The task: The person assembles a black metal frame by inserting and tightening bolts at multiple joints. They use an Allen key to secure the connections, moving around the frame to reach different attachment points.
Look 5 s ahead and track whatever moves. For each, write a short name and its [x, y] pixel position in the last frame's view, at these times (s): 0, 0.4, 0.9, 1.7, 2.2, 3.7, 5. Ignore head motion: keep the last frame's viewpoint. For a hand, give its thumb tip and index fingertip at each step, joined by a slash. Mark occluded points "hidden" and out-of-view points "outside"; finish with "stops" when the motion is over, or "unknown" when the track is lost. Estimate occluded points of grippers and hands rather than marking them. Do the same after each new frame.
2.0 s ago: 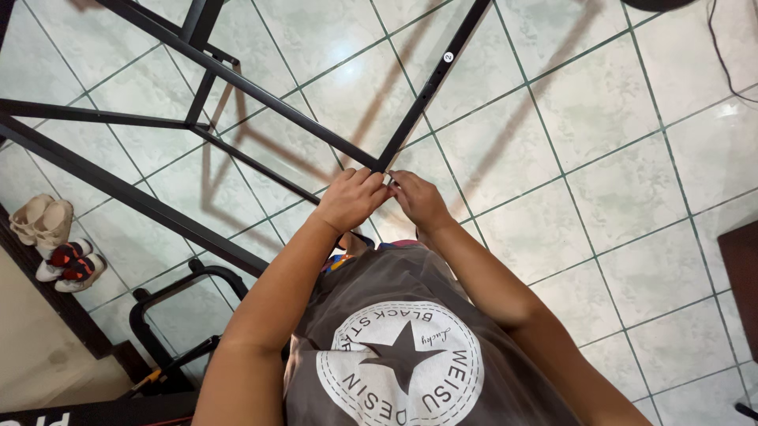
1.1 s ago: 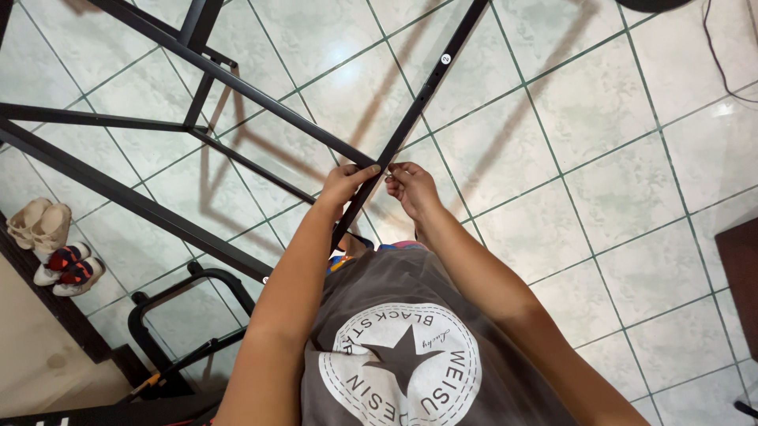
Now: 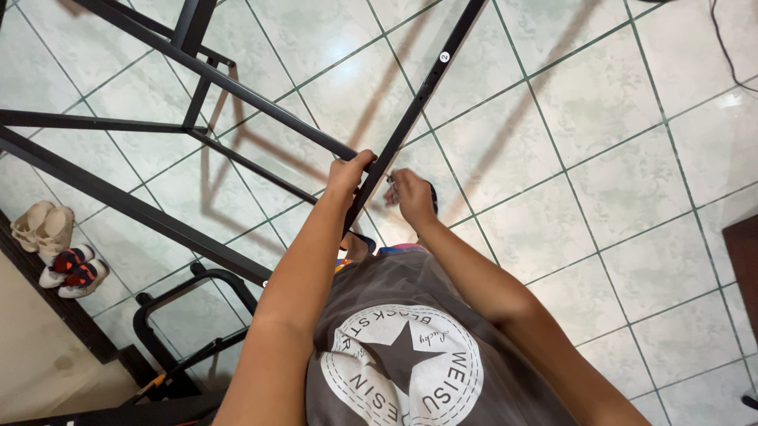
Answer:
left hand: [371, 156]/[370, 169] [370, 153]/[371, 164] [361, 171]/[353, 179] [374, 185]/[356, 172] [376, 180]/[367, 178] [375, 179]/[367, 178] [258, 316]/[261, 308]
right hand: [397, 176]/[389, 180] [387, 178]/[379, 177] [396, 190]/[404, 168] [400, 180]/[395, 182] [390, 179]/[385, 179] [391, 171]/[387, 171] [339, 234]/[337, 235]

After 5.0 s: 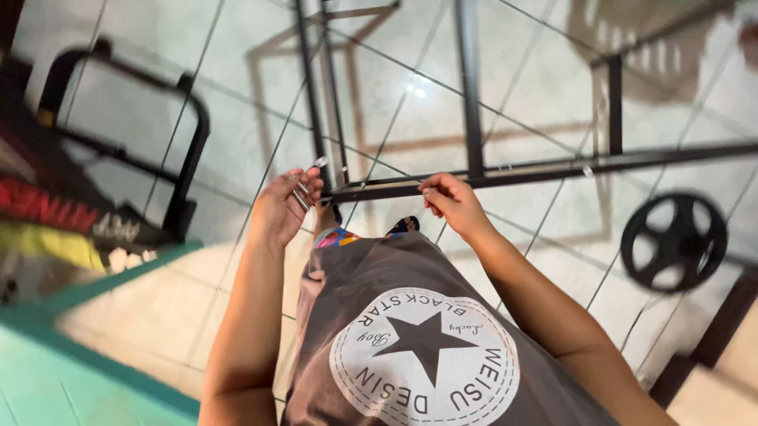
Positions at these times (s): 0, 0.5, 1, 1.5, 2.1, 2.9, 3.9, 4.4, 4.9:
long silver bolt: [317, 166] [296, 203] [295, 193] [301, 197] [292, 195] [294, 196] [299, 198] [313, 200] [301, 192]
left hand: [293, 175]/[302, 173] [311, 202]/[319, 199] [326, 194]/[330, 188] [331, 197]/[332, 195] [323, 199]/[325, 191] [321, 199]/[322, 194] [326, 203]/[328, 195] [326, 207]/[333, 199] [298, 177]/[306, 170]
right hand: [426, 191]/[422, 190] [347, 205]/[347, 183] [339, 205]/[344, 195] [337, 205]/[340, 194] [338, 204]/[341, 192] [339, 205]/[342, 193] [340, 205]/[344, 196] [336, 207]/[342, 194] [351, 194]/[349, 182]

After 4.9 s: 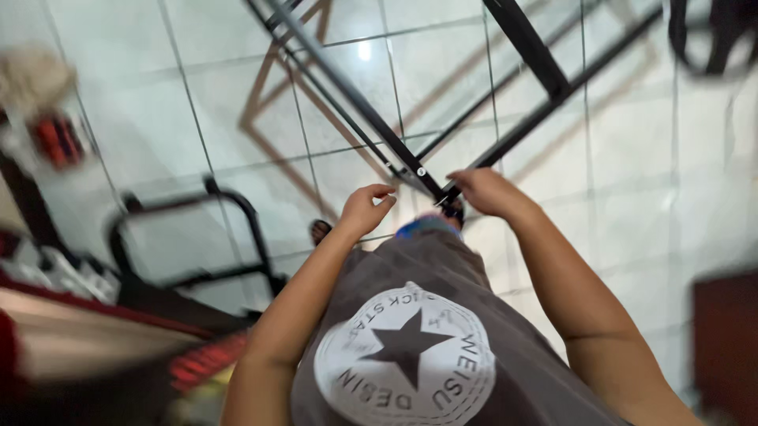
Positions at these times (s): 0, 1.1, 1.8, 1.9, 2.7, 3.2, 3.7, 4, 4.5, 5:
silver L-shaped Allen key: hidden [386, 214] [395, 209] [395, 209] [393, 211] [386, 209] [397, 221] [399, 225] [393, 207] [390, 209]
long silver bolt: [442, 201] [442, 201] [428, 219] [429, 219] [428, 218] [436, 218] [435, 218] [431, 214] stops
left hand: [392, 199]/[391, 189] [416, 195]/[405, 185] [421, 190]/[405, 187] [424, 192]/[408, 186] [419, 188]/[415, 195] stops
right hand: [456, 182]/[445, 173] [386, 215]/[386, 212] [390, 211]/[389, 210] [390, 212]/[389, 211] [392, 217]/[393, 213] [385, 212]/[400, 214] [396, 218]/[401, 219] [400, 229]/[404, 229] [388, 218]/[392, 213] [384, 213]/[387, 209]

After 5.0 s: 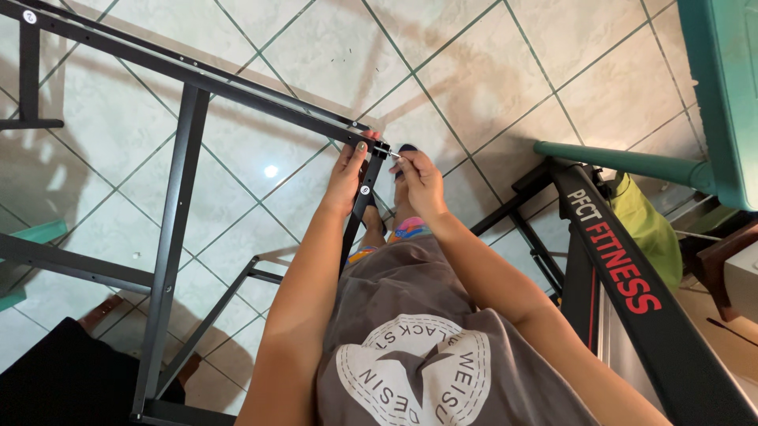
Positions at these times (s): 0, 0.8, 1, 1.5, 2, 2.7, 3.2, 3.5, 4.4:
silver L-shaped Allen key: [396, 156] [395, 159] [400, 166] [396, 156] [407, 140] [409, 152] [399, 154] [398, 155] [405, 145]
left hand: [363, 145]/[370, 132] [350, 114]/[363, 129] [322, 107]/[330, 122] [330, 114]/[331, 127] [330, 116]/[332, 123] [331, 116]/[331, 121] [328, 115]/[331, 125] [328, 112]/[333, 126] [360, 126]/[372, 139]
right hand: [402, 161]/[397, 158] [405, 155]/[401, 153] [405, 167]/[397, 152] [404, 170]/[395, 154] [404, 139]/[400, 152] [404, 160]/[399, 156] [404, 158]/[403, 156] [408, 158]/[403, 154] [398, 154]/[400, 162]

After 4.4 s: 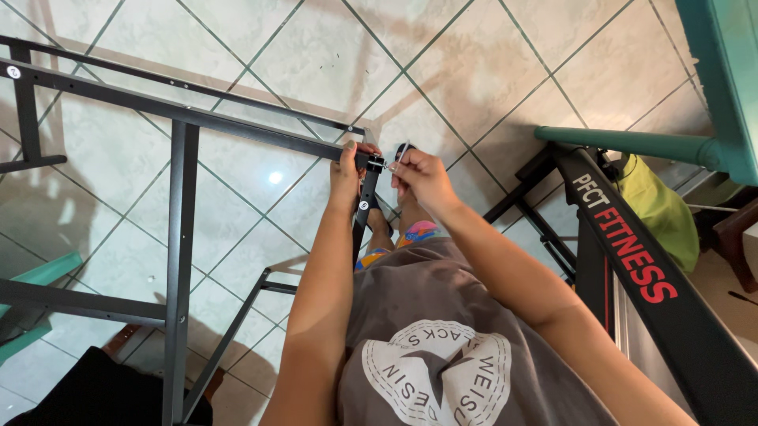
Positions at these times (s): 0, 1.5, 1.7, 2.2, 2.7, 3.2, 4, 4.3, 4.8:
silver L-shaped Allen key: [399, 156] [391, 181] [395, 173] [396, 137] hidden hidden [401, 51] [401, 51] [414, 44]
left hand: [352, 142]/[366, 153] [352, 140]/[367, 152] [351, 141]/[367, 152] [353, 140]/[367, 151] [353, 139]/[367, 150] [341, 166]/[336, 179] [414, 103]/[411, 106] [401, 90]/[393, 85] [409, 83]/[409, 74]
right hand: [394, 166]/[396, 173] [398, 172]/[398, 173] [399, 165]/[397, 168] [392, 174]/[384, 185] [406, 179]/[402, 193] [435, 159]/[430, 169] [430, 90]/[433, 86] [418, 70]/[417, 64] [422, 63]/[421, 62]

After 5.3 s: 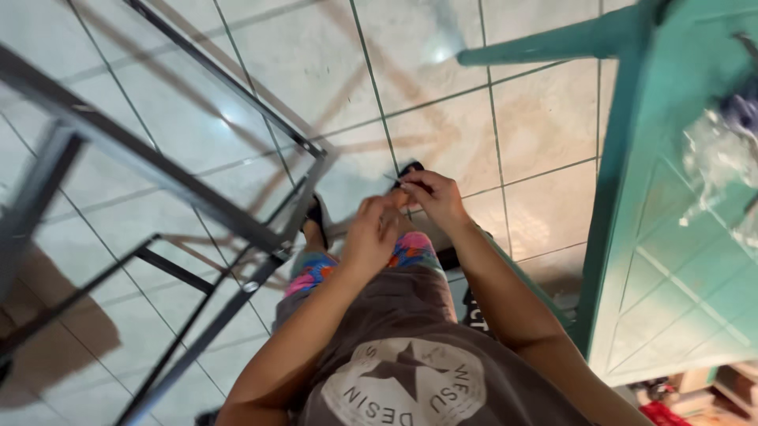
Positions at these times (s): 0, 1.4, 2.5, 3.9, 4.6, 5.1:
silver L-shaped Allen key: [397, 180] [473, 244] [460, 223] [466, 231] [460, 207] [457, 225]
long silver bolt: [301, 255] [301, 255] [301, 255] [424, 192] stops
left hand: [392, 219]/[390, 200] [407, 249]/[383, 259] [386, 193]/[390, 190] [397, 167]/[410, 168] stops
right hand: [409, 187]/[405, 182] [455, 216]/[451, 211] [440, 205]/[437, 204] [444, 214]/[441, 198] [442, 181]/[438, 193] [452, 191]/[446, 191]

